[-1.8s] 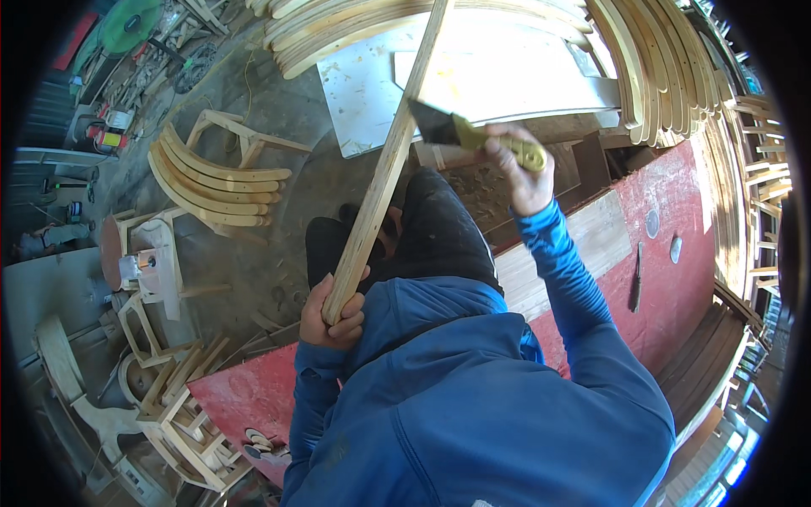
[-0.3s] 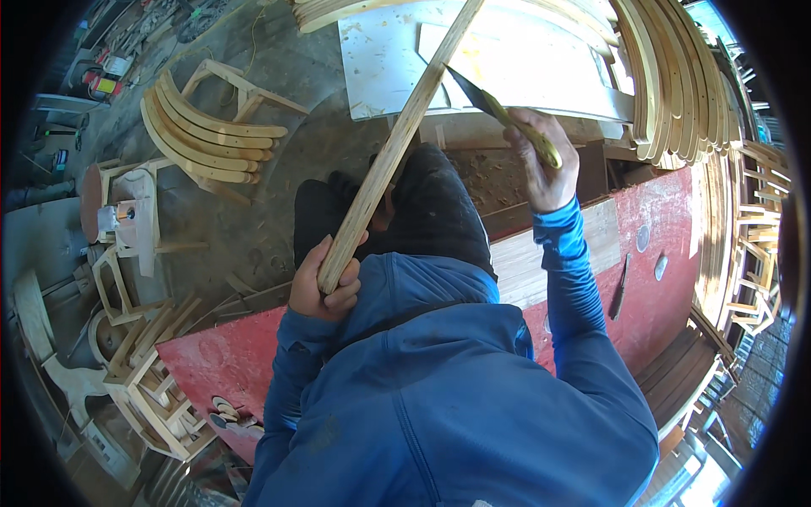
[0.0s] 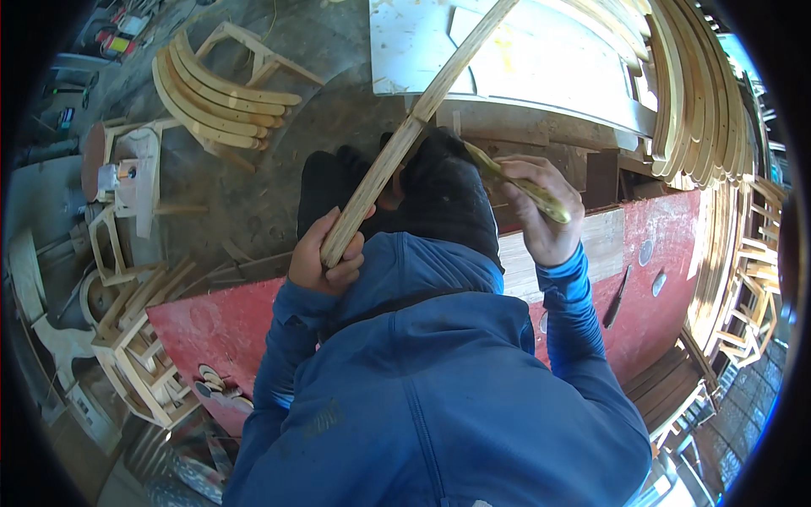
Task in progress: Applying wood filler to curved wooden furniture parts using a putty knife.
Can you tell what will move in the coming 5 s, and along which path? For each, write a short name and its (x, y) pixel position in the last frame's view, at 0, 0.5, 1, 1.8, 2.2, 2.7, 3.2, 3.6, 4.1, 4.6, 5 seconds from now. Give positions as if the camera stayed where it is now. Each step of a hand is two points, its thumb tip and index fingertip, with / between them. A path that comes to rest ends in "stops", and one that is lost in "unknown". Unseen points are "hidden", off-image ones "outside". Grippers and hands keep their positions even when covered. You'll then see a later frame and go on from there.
curved wooden slat: (417, 122) (408, 125) (422, 120) (420, 123) (421, 125) (421, 126) (420, 126) (422, 116) (467, 54) (450, 40) (409, 44)
putty knife with yellow handle: (507, 177) (505, 169) (440, 247) (458, 246) (452, 239) (457, 234) (458, 225) (455, 237) (499, 183) (512, 165) (500, 141)
left hand: (331, 209)/(372, 206) (334, 204)/(360, 221) (343, 204)/(369, 214) (344, 203)/(371, 226) (341, 203)/(375, 210) (343, 204)/(378, 205) (344, 203)/(378, 209) (342, 200)/(374, 210) (336, 199)/(371, 199) (320, 235)/(339, 216) (284, 275)/(303, 261)
right hand: (504, 189)/(506, 169) (548, 184)/(541, 163) (478, 300)/(453, 281) (493, 301)/(477, 282) (488, 290)/(469, 272) (492, 282)/(472, 263) (488, 276)/(475, 259) (489, 285)/(473, 263) (514, 220)/(514, 197) (522, 205)/(524, 177) (509, 177)/(512, 149)

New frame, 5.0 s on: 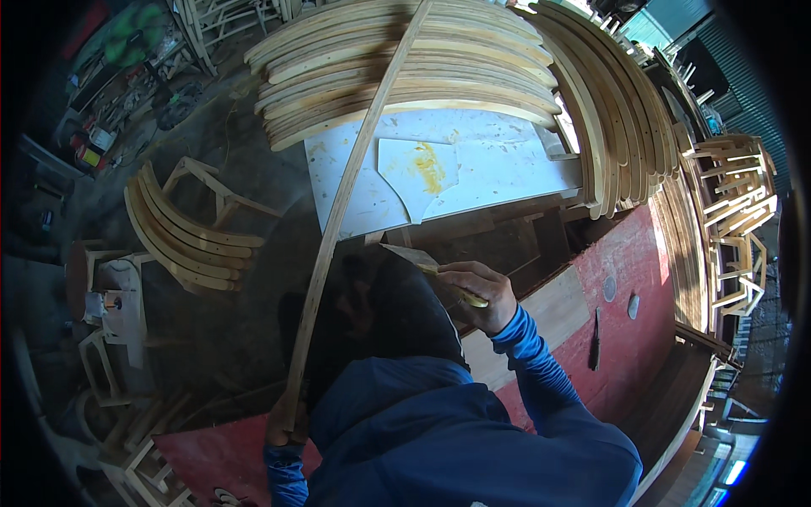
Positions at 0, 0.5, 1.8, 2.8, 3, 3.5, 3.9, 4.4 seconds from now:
curved wooden slat: (346, 185) (327, 195) (330, 195) (330, 244) stops
putty knife with yellow handle: (433, 270) (453, 230) (449, 160) (397, 324) (389, 320) (380, 329) (380, 327) (375, 317)
left hand: (282, 408)/(297, 394) (279, 388)/(304, 360) (307, 323)/(333, 311) (310, 328)/(339, 318) (310, 327)/(338, 328) (310, 328)/(341, 322) (309, 327)/(336, 337) (309, 329)/(336, 324)
right hand: (448, 297)/(444, 274) (464, 260)/(457, 239) (456, 162)/(452, 153) (427, 352)/(410, 341) (423, 349)/(406, 337) (416, 360)/(394, 347) (410, 353)/(393, 342) (407, 347)/(389, 337)

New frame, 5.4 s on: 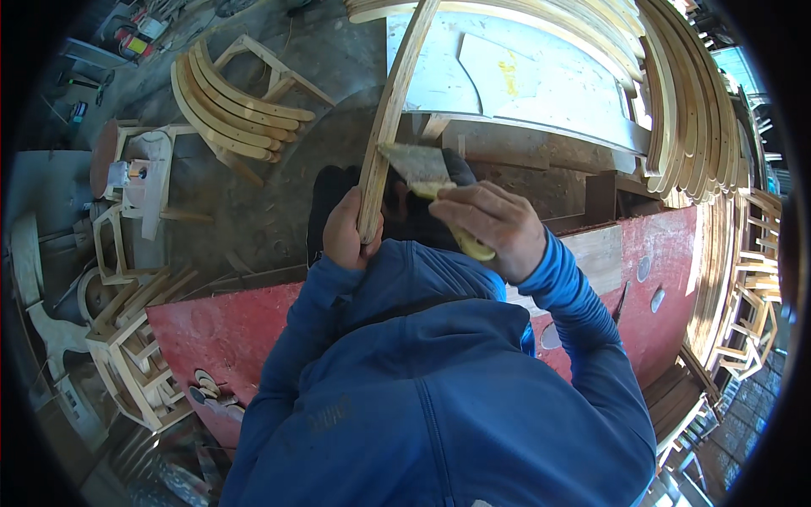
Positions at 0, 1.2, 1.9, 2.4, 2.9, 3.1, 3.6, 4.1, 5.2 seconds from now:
putty knife with yellow handle: (435, 191) (437, 249) (428, 207) (440, 170) (452, 57) (405, 157) (426, 154) (393, 207) (436, 106)
left hand: (350, 187)/(377, 199) (347, 185)/(378, 191) (345, 182)/(371, 199) (346, 183)/(370, 198) (344, 184)/(368, 200) (344, 184)/(367, 200) (342, 183)/(368, 194) (339, 186)/(362, 200) (334, 186)/(352, 216)
right hand: (461, 231)/(446, 207) (473, 296)/(451, 271) (459, 251)/(443, 224) (462, 145)/(455, 137) (462, 54)/(459, 46) (425, 192)/(412, 174) (445, 131)/(441, 126) (418, 233)/(400, 212) (458, 84)/(454, 82)

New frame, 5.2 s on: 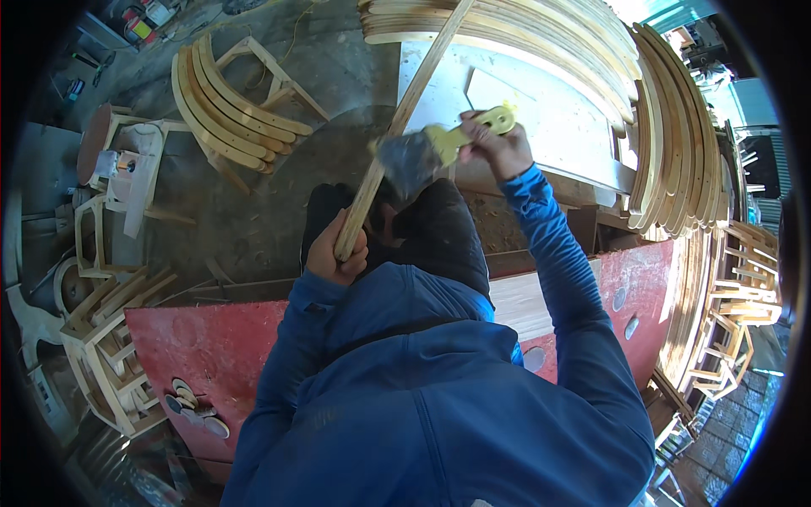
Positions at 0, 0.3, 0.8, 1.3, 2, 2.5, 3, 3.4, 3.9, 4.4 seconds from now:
curved wooden slat: (398, 122) (388, 137) (386, 142) (389, 138) (394, 135) (395, 135) (389, 139) (390, 134) stops
putty knife with yellow handle: (446, 142) (483, 122) (430, 196) (438, 205) (436, 207) (452, 145) (484, 163) (470, 117) (424, 223) (461, 195)
left hand: (336, 209)/(353, 241) (326, 229)/(341, 263) (323, 231)/(341, 265) (324, 233)/(338, 268) (326, 238)/(358, 232) (328, 238)/(360, 232) (326, 236)/(349, 260) (326, 241)/(354, 234) (322, 237)/(352, 235) (322, 236)/(352, 233)
right hand: (471, 124)/(465, 120) (497, 137)/(496, 126) (446, 243)/(434, 213) (452, 243)/(439, 220) (444, 250)/(434, 232) (478, 142)/(469, 138) (513, 160)/(508, 152) (494, 107)/(489, 105) (437, 244)/(429, 230) (464, 195)/(467, 183)

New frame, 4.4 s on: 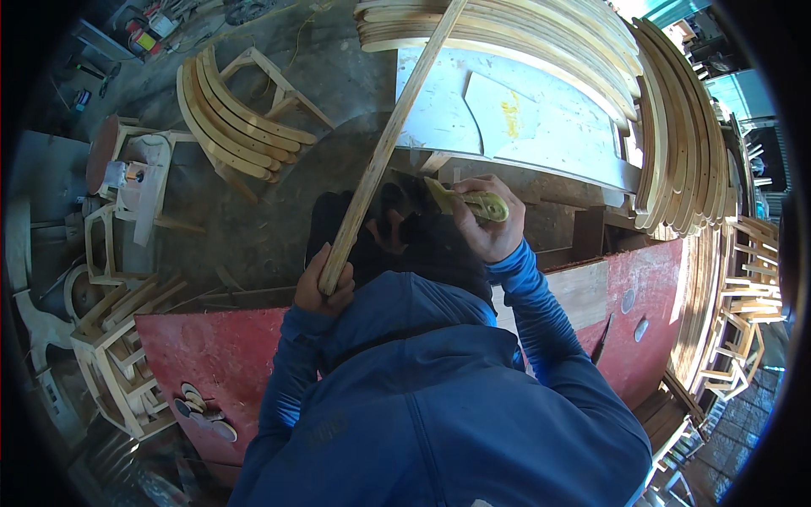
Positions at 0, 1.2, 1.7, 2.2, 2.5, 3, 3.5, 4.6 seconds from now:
curved wooden slat: (388, 139) (388, 134) (396, 134) (394, 135) (384, 140) (383, 135) (387, 121) (378, 111)
putty knife with yellow handle: (456, 200) (428, 169) (458, 144) (475, 149) (439, 154) (450, 145) (475, 194) (475, 181)
left hand: (323, 244)/(354, 240) (321, 249)/(354, 242) (323, 254)/(359, 246) (327, 255)/(359, 246) (321, 251)/(354, 245) (322, 250)/(351, 242) (317, 251)/(346, 244) (281, 295)/(309, 289)
right hand: (460, 201)/(462, 188) (436, 212)/(426, 187) (475, 164)/(472, 147) (495, 170)/(494, 152) (454, 192)/(446, 169) (460, 184)/(453, 160) (481, 215)/(477, 195) (487, 204)/(487, 188)

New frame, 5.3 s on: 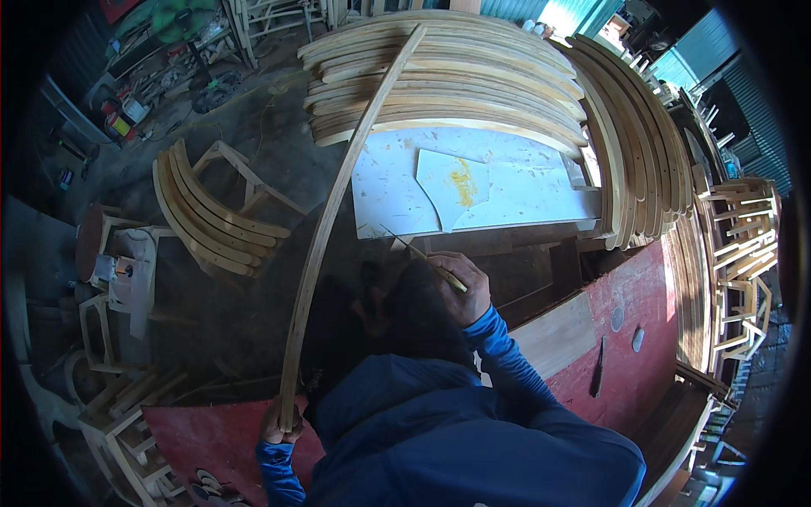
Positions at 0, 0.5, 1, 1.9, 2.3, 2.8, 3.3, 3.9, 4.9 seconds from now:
curved wooden slat: (333, 203) (336, 206) (336, 192) (339, 219) (326, 222) (377, 188) (378, 187) (344, 167) (363, 146)
putty knife with yellow handle: (428, 260) (432, 265) (434, 270) (456, 260) (464, 263) (467, 258) (469, 257) (464, 260) (489, 191)
left hand: (272, 398)/(288, 415) (272, 396)/(288, 418) (279, 368)/(300, 364) (301, 298)/(340, 294) (335, 315)/(335, 291) (345, 306)/(323, 288) (340, 295)/(323, 282) (339, 294)/(317, 275) (349, 302)/(323, 273)
right hand: (439, 277)/(433, 261) (437, 277)/(430, 260) (436, 279)/(431, 264) (471, 275)/(472, 261) (475, 277)/(478, 262) (479, 273)/(480, 260) (478, 272)/(482, 257) (475, 274)/(479, 259) (494, 201)/(492, 190)

